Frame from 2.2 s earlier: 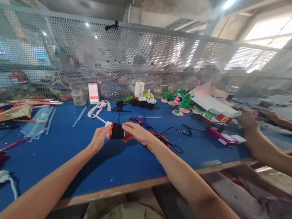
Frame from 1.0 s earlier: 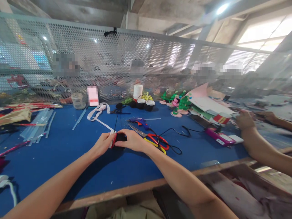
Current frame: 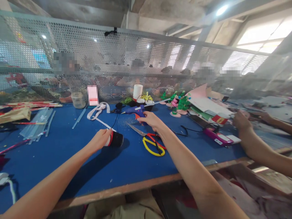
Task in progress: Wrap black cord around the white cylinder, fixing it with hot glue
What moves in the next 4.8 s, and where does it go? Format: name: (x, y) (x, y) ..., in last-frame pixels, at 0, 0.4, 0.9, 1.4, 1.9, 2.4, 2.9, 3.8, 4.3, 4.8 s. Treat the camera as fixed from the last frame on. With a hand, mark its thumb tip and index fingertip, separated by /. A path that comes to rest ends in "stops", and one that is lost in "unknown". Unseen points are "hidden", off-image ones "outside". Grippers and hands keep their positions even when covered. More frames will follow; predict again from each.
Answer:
blue hot glue gun: (137, 112) (131, 119) (130, 129) (125, 137) (124, 140) (125, 141) (125, 141) (128, 136) (130, 132) (131, 131)
right hand: (137, 119)/(138, 118) (132, 127)/(132, 124) (128, 136)/(129, 138) (126, 142)/(129, 144) (126, 144)/(129, 146) (127, 145)/(129, 147) (127, 145)/(130, 147) (129, 141)/(130, 143) (130, 139)/(134, 143) (131, 137)/(137, 142)

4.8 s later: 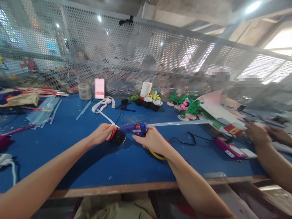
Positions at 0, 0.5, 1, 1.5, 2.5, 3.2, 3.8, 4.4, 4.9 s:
white cylinder wrapped in black cord: (117, 136) (117, 136) (118, 136) (118, 136) (115, 136) (118, 136) (119, 134) (120, 136) (123, 139)
blue hot glue gun: (136, 128) (137, 127) (138, 126) (138, 127) (132, 135) (138, 125) (145, 112) (146, 117) (152, 119)
left hand: (116, 126)/(112, 135) (117, 127)/(112, 135) (117, 126)/(113, 136) (117, 127)/(113, 136) (116, 126)/(112, 134) (117, 125)/(111, 135) (117, 126)/(111, 134) (119, 127)/(112, 136) (121, 132)/(115, 142)
right hand: (135, 135)/(141, 142) (135, 135)/(139, 139) (135, 133)/(140, 138) (135, 134)/(140, 139) (133, 139)/(134, 142) (135, 132)/(139, 138) (143, 117)/(145, 120) (145, 116)/(148, 117) (119, 122)/(118, 125)

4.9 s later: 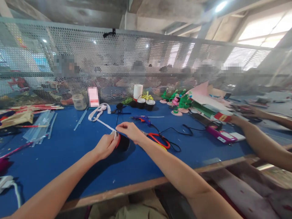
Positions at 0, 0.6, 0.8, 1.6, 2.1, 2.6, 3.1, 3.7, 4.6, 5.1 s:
white cylinder wrapped in black cord: (121, 142) (124, 143) (122, 142) (123, 143) (124, 143) (124, 144) (123, 143) (121, 135) (115, 138) (115, 138)
black cord: (117, 125) (119, 126) (122, 128) (124, 127) (123, 127) (122, 127) (122, 126) (117, 119) stops
left hand: (119, 136)/(114, 146) (121, 138)/(117, 148) (120, 134)/(116, 144) (121, 134)/(118, 144) (120, 135)/(115, 145) (120, 136)/(114, 146) (120, 136)/(114, 147) (116, 129)/(118, 135) (116, 128)/(116, 134) (116, 129)/(115, 135)
right hand: (116, 127)/(116, 130) (117, 128)/(118, 132) (120, 124)/(121, 127) (123, 122)/(125, 127) (121, 126)/(123, 131) (119, 129)/(122, 133) (119, 130)/(122, 134) (121, 140)/(120, 133) (157, 135)/(158, 131) (160, 127)/(160, 126)

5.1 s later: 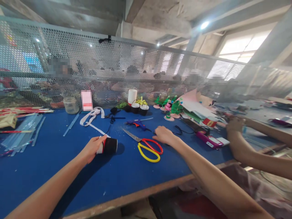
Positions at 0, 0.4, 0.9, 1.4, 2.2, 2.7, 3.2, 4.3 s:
blue hot glue gun: (139, 125) (136, 123) (135, 116) (128, 124) (121, 143) (121, 144) (121, 145) (126, 137)
right hand: (154, 133)/(154, 132) (136, 124)/(137, 122) (133, 127)/(134, 125) (127, 135)/(125, 136) (123, 148)/(125, 149) (124, 149)/(125, 149) (125, 149)/(126, 149) (127, 143)/(131, 147)

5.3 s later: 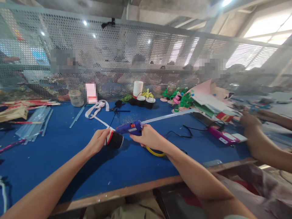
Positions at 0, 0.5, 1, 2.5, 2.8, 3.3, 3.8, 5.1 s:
white cylinder wrapped in black cord: (114, 139) (112, 138) (111, 138) (115, 137) (115, 138) (119, 142) (117, 142) (122, 145)
blue hot glue gun: (131, 128) (127, 135) (125, 140) (141, 112) (142, 117) (147, 119) stops
black cord: (114, 116) (114, 116) (114, 116) (114, 116) (114, 116) (115, 125) (121, 126) (122, 127)
left hand: (112, 129)/(110, 139) (111, 127)/(109, 136) (111, 127)/(109, 136) (111, 129)/(112, 138) (112, 129)/(114, 140) (116, 133)/(111, 145) (115, 130)/(114, 141) (116, 135)/(114, 148)
right hand: (131, 135)/(135, 138) (130, 141)/(132, 142) (129, 145)/(130, 145) (140, 116)/(142, 120) (141, 116)/(145, 120) (113, 122)/(114, 132) (122, 117)/(123, 122) (121, 121)/(123, 126)

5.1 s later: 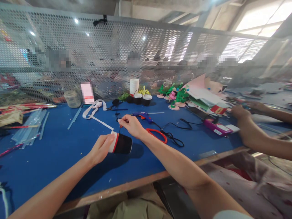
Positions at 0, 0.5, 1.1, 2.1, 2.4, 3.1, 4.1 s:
white cylinder wrapped in black cord: (120, 144) (120, 144) (115, 133) (115, 141) (115, 142) (111, 138) (111, 138)
blue hot glue gun: (145, 117) (145, 117) (145, 117) (140, 117) (138, 117) (129, 118) (123, 133)
black cord: (120, 126) (118, 126) (116, 119) (114, 123) stops
left hand: (114, 134)/(113, 147) (114, 136)/(109, 149) (108, 130)/(110, 139) (115, 132)/(115, 140) (115, 133)/(112, 143) (109, 129)/(107, 139) (108, 129)/(108, 137)
right hand: (118, 120)/(121, 124) (115, 127)/(118, 130) (119, 119)/(118, 129) (142, 121)/(145, 121) unknown

